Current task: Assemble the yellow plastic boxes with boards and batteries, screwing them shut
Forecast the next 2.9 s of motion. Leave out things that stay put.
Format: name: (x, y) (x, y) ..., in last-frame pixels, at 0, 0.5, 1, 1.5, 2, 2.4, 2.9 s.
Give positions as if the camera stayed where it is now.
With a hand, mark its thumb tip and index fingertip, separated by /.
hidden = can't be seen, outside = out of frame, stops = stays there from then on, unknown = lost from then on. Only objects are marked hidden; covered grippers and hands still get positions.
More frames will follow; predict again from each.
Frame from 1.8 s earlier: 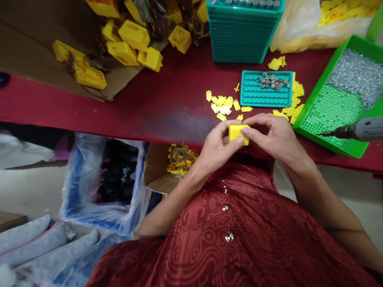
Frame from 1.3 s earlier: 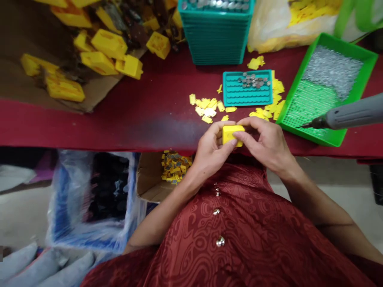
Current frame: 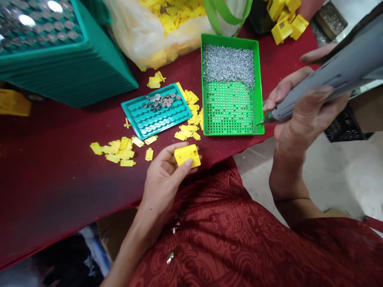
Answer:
grey electric screwdriver: (332, 76) (311, 78) (304, 78) (300, 80) (301, 81) (302, 82) (299, 84)
left hand: (200, 156)/(186, 146) (200, 156)/(187, 146) (198, 156)/(186, 146) (193, 153)/(186, 146) (191, 156)/(185, 150) stops
right hand: (311, 89)/(301, 63) (286, 91)/(274, 77) (284, 83)/(271, 76) (291, 89)/(274, 77) (288, 83)/(275, 76) (287, 91)/(275, 76) (282, 92)/(273, 78)

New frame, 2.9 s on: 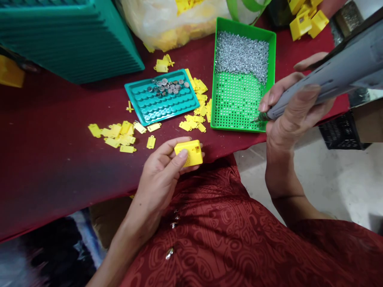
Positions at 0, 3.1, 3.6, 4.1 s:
closed yellow plastic box: (189, 153) (189, 158) (145, 206) hidden
grey electric screwdriver: (332, 77) hidden (226, 115) (226, 115)
left hand: (198, 146)/(189, 140) (196, 152)/(190, 148) (147, 204)/(150, 199) (133, 202)/(132, 201)

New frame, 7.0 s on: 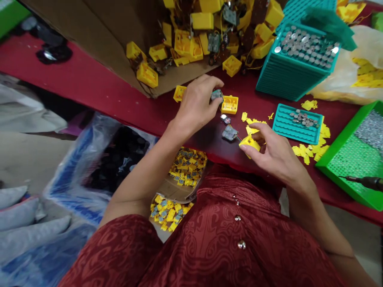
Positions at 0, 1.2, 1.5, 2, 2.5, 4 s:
open yellow plastic box: (249, 145) (205, 154) (216, 160) (233, 170) (237, 168) (262, 162)
grey circuit board: (230, 134) (212, 140) (221, 143) (233, 148) (241, 151) (261, 144)
small round wired speaker: hidden (229, 131) (244, 142) (253, 148) (255, 150) (264, 165)
left hand: (219, 103)/(225, 96) (217, 153)/(209, 146) (228, 172)/(217, 150) (243, 172)/(234, 162) (239, 160)/(247, 165) (264, 162)/(265, 150)
right hand: (240, 146)/(245, 126) (229, 132)/(224, 128) (243, 140)/(238, 137) (251, 149)/(247, 144) (258, 149)/(251, 147) (267, 166)/(263, 167)

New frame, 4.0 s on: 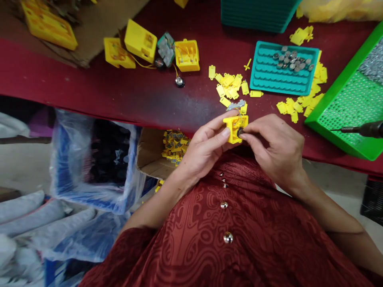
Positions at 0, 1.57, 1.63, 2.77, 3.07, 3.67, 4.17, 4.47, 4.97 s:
open yellow plastic box: (236, 128) (237, 120) (237, 119) (226, 115) (228, 116) (229, 138) (225, 132) (214, 120) (222, 125)
grey circuit board: (236, 106) (237, 102) (236, 101) (229, 91) (236, 94) (255, 113) (248, 110) (223, 122) (224, 109)
small round wired speaker: (241, 132) hidden hidden (231, 119) (231, 126) (231, 144) hidden hidden hidden
left hand: (236, 128)/(240, 114) (244, 126)/(241, 111) (244, 124)/(241, 110) (246, 118)/(230, 102) (247, 122)/(231, 104) (244, 126)/(241, 126) (246, 134)/(234, 120) (217, 132)/(221, 106) (243, 134)/(231, 113)
right hand: (244, 132)/(240, 135) (246, 127)/(241, 131) (246, 127)/(241, 129) (265, 126)/(265, 113) (264, 118)/(262, 108) (252, 116)/(250, 110) (242, 104)/(252, 102) (226, 130)/(220, 120) (230, 108)/(227, 111)

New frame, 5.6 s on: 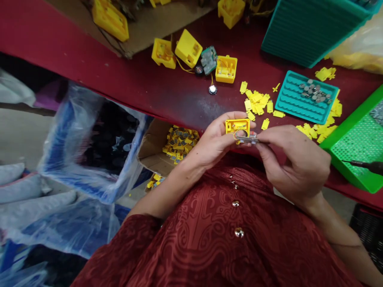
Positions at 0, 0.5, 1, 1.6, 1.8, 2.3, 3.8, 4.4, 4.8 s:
open yellow plastic box: (238, 129) (242, 137) (250, 139) (253, 141) (253, 142) (257, 143) (257, 141) (259, 139) (257, 137)
grey circuit board: (247, 140) hidden hidden hidden hidden hidden (261, 144) stops
small round wired speaker: hidden (247, 142) (251, 143) (253, 146) (254, 146) (256, 148) hidden hidden hidden
left hand: (255, 136)/(245, 118) (259, 137)/(251, 124) (254, 139)/(254, 122) (254, 148)/(259, 124) (261, 146)/(259, 124) (256, 149)/(264, 127) (265, 153)/(268, 128) (271, 153)/(270, 126) (265, 155)/(268, 125)
right hand: (256, 143)/(246, 145) (249, 159)/(245, 168) (252, 156)/(243, 161) (255, 159)/(248, 165) (258, 160)/(248, 166) (260, 162)/(251, 164) (272, 139)/(262, 145) (273, 141)/(263, 144) (269, 139)/(260, 142)

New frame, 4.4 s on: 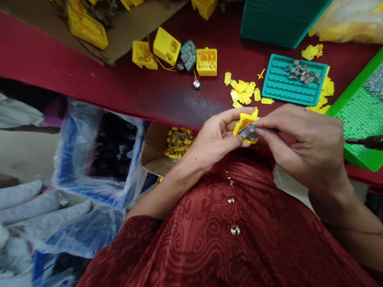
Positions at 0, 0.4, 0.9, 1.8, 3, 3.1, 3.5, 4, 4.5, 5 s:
open yellow plastic box: (246, 128) (245, 126) (246, 127) (251, 129) (253, 133) (252, 132) (250, 130) (251, 130) (254, 130) (255, 132)
grey circuit board: (248, 132) (247, 132) (247, 129) (251, 129) (254, 133) (252, 133) (251, 130) (251, 132) (252, 137) (256, 134)
left hand: (258, 140)/(256, 113) (254, 143)/(255, 112) (258, 131)/(253, 113) (257, 126)/(256, 117) (259, 130)/(256, 118) (258, 130)/(255, 116) (260, 127)/(253, 113) (260, 131)/(255, 114) (252, 127)/(255, 115) (262, 141)/(260, 117)
right hand: (258, 127)/(249, 132) (255, 126)/(246, 131) (262, 122)/(245, 128) (261, 124)/(253, 125) (262, 126)/(259, 130) (260, 126)/(257, 131) (260, 125)/(259, 129) (262, 128)/(258, 129) (263, 137)/(257, 139) (267, 132)/(262, 135)

